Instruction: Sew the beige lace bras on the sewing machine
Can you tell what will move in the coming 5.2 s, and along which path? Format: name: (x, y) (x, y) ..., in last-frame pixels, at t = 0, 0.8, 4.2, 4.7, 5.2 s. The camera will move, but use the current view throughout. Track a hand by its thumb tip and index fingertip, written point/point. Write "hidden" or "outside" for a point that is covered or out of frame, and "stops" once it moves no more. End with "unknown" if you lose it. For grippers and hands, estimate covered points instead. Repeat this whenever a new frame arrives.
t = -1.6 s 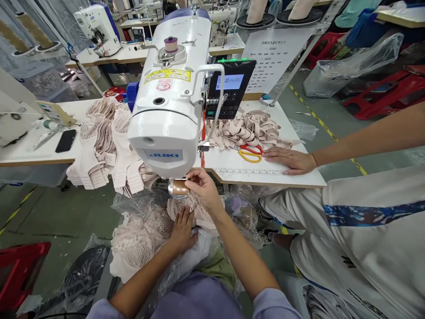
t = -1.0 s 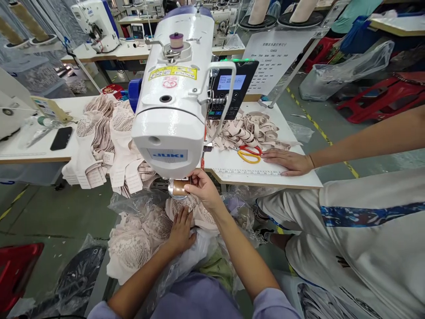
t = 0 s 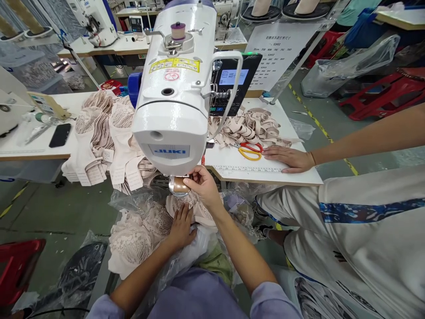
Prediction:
beige lace bra: (137, 235) (137, 235) (115, 262) (196, 229) (187, 254)
left hand: (192, 229)/(192, 209) (192, 230)/(192, 209) (114, 233)/(123, 229) unknown
right hand: (184, 180)/(187, 174) (180, 181)/(188, 173) (122, 276)/(133, 269) (187, 238)/(192, 232) (180, 248)/(179, 237)

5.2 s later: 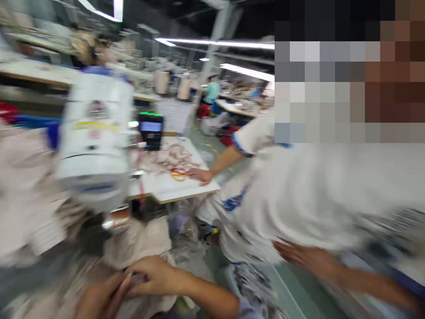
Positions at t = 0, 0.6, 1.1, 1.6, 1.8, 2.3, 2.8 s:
beige lace bra: (133, 301) (123, 309) (124, 254) (126, 239) (126, 240) (123, 243) (132, 242)
right hand: (124, 303)/(122, 289) (122, 275)/(126, 280) unknown

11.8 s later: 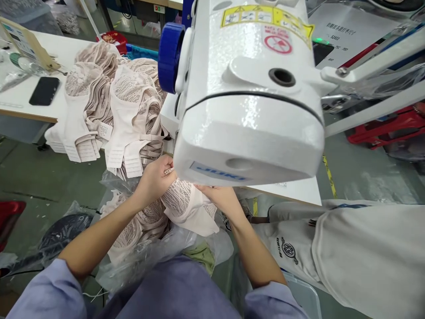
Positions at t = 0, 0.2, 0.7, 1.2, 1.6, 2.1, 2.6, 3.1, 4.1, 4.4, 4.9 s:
beige lace bra: (188, 204) (189, 204) (191, 206) (192, 209) (194, 208) (189, 207) (200, 214) (200, 214) (200, 214) (200, 214) hidden
beige lace bra: (136, 227) (136, 227) (136, 227) (136, 227) (136, 227) (136, 227) (129, 233) (187, 256) (203, 249) (197, 257) (190, 215)
left hand: (174, 172)/(173, 172) (176, 172)/(175, 172) (169, 189)/(161, 169) (177, 213)/(183, 201) (155, 200)/(165, 186) (143, 213)/(143, 208) (131, 240)/(121, 255) (168, 233)/(166, 238) (186, 216)/(182, 223) (201, 241)/(188, 251) (184, 186)/(177, 191)
right hand: (193, 183)/(194, 187) (193, 184)/(194, 184) (201, 187)/(208, 198) (206, 198)/(206, 205) (231, 203)/(234, 212) (187, 218)/(189, 195) (154, 242)/(157, 218) (185, 306)/(212, 290) (193, 264)/(177, 288) (208, 286)/(201, 246) (196, 192)/(201, 198)

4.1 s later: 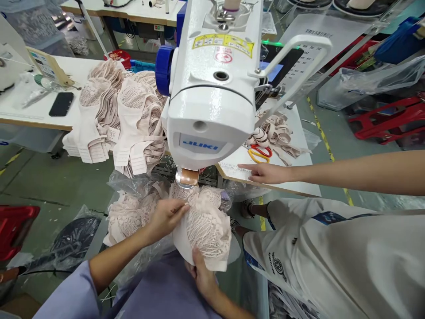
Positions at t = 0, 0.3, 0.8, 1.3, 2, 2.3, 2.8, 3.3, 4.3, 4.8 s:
beige lace bra: (203, 232) (195, 235) (189, 201) (190, 195) (188, 196) (191, 197) (197, 212) (190, 202) (188, 188) (190, 190)
left hand: (186, 204)/(184, 211) (200, 223)/(188, 233) (183, 176)/(178, 181) (178, 169)/(174, 174) (171, 169)/(166, 173) (175, 171)/(170, 176) (220, 271)/(241, 244) (192, 194)/(176, 203) (180, 162)/(171, 164) (177, 164)/(171, 163)
right hand: (194, 248)/(181, 273) (205, 257)/(200, 229) (195, 181)/(200, 188) (194, 173)/(196, 173) (197, 213)/(190, 203) (209, 208)/(206, 208) (210, 252)/(208, 256) (195, 197)/(197, 206) (194, 175)/(194, 172) (203, 175)/(206, 162)

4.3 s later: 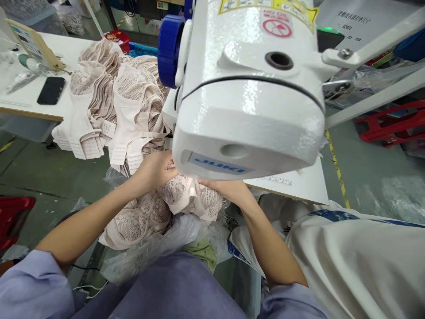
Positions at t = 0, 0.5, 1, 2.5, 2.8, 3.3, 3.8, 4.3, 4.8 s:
beige lace bra: (191, 195) (193, 196) (193, 197) (191, 198) (188, 197) (192, 199) (190, 200) (190, 200) (192, 205)
beige lace bra: (136, 222) (136, 222) (136, 222) (136, 222) (136, 222) (136, 222) (136, 222) (136, 222) (116, 239)
left hand: (182, 166)/(172, 168) (178, 168)/(172, 166) (181, 168)/(178, 167) (178, 169)/(178, 171) (169, 171)/(169, 164) (187, 217)/(179, 190) (152, 195)/(160, 180) (137, 210)/(136, 208) (126, 235)/(116, 250)
right hand: (197, 180)/(197, 176) (208, 181)/(210, 164) (217, 192)/(210, 188) (196, 180)/(194, 181) (201, 183)/(209, 194) (210, 195)/(214, 207) (232, 204)/(228, 210) (190, 213)/(194, 191) (149, 246)/(148, 215)

